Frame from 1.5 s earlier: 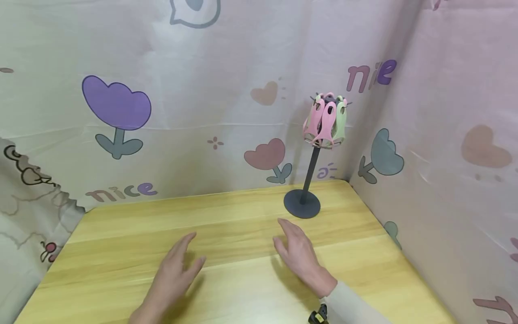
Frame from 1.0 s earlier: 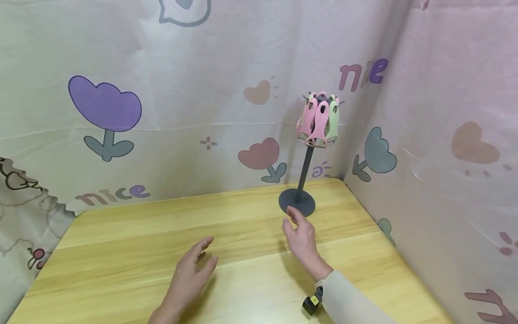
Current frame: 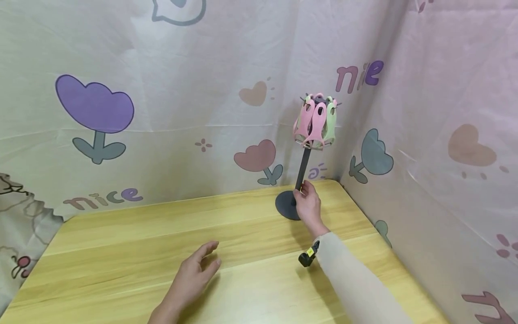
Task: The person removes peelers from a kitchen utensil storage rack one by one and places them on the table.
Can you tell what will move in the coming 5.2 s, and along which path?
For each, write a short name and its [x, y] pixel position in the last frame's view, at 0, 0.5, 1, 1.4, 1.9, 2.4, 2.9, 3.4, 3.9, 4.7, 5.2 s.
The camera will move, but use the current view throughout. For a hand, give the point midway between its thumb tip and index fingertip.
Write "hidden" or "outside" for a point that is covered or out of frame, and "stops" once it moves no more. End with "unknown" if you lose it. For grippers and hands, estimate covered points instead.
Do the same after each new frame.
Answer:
dark gray utensil rack with hanging peelers: [305, 159] [305, 160] [304, 160] [302, 159] [302, 160] [298, 161] [292, 165] [282, 169] [272, 175] [251, 184] [239, 189]
pink peeler: [306, 118] [306, 118] [306, 118] [299, 117] [299, 118] [295, 119] [288, 123] [275, 129] [261, 133] [237, 144] [228, 152]
left hand: [213, 253] [212, 254] [213, 255] [212, 256] [212, 256] [212, 256] [214, 258] [224, 258] [234, 243] [238, 232] [235, 232]
right hand: [295, 186] [292, 184] [293, 176] [289, 175] [289, 176] [285, 177] [278, 181] [268, 187] [257, 193] [238, 204] [226, 211]

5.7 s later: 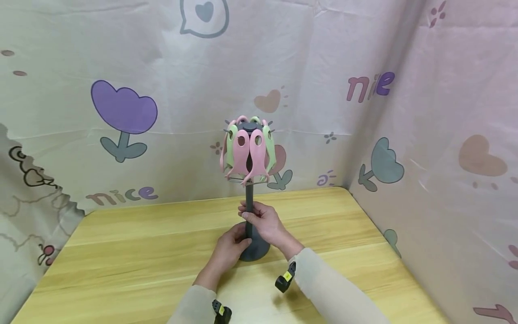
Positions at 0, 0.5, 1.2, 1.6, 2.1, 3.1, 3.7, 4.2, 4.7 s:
left hand: [244, 233] [248, 229] [248, 232] [245, 232] [231, 228] [212, 193] [214, 169] [217, 167] [218, 165]

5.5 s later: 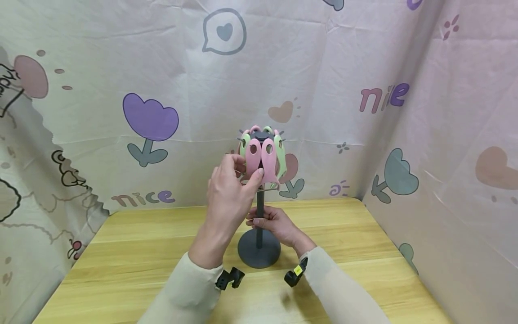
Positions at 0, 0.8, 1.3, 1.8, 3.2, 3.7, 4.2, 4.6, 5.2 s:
pink peeler: [253, 162] [252, 162] [252, 162] [249, 161] [202, 188] [197, 207] [209, 223] [213, 229] [214, 233]
left hand: [248, 167] [246, 167] [245, 165] [241, 166] [195, 190] [189, 208] [201, 223] [206, 231] [207, 236]

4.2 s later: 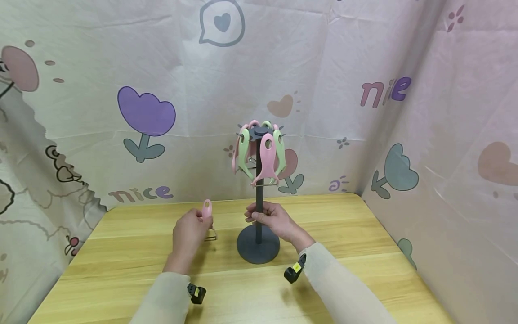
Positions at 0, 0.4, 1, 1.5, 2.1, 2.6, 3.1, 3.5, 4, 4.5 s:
pink peeler: [207, 220] [212, 225] [212, 230] stops
left hand: [199, 219] [204, 227] [205, 233] [206, 233] [209, 232] [210, 232] [210, 232] [207, 228] [208, 193] [220, 165]

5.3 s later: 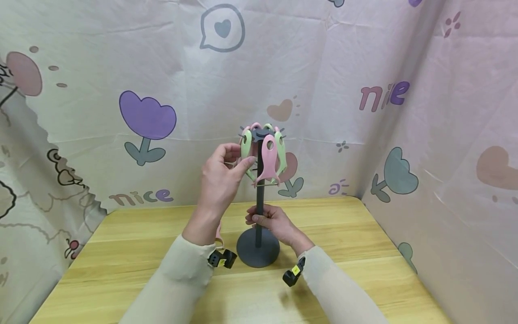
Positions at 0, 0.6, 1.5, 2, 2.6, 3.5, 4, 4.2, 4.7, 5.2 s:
light green peeler: [245, 154] [245, 154] [242, 152] [240, 152] [238, 152] [236, 153] [234, 159] [229, 165] [199, 190] [190, 210]
left hand: [242, 154] [241, 153] [237, 150] [235, 150] [235, 149] [232, 151] [229, 157] [223, 164] [194, 189] [183, 208]

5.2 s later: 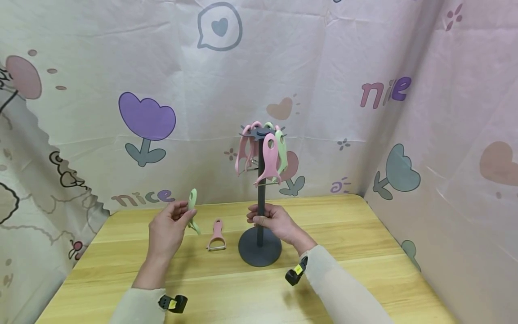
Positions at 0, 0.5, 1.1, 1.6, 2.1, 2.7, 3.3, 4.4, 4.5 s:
light green peeler: [191, 210] [189, 221] [190, 230] [194, 234] stops
left hand: [184, 208] [182, 220] [182, 228] [186, 232] [189, 236] stops

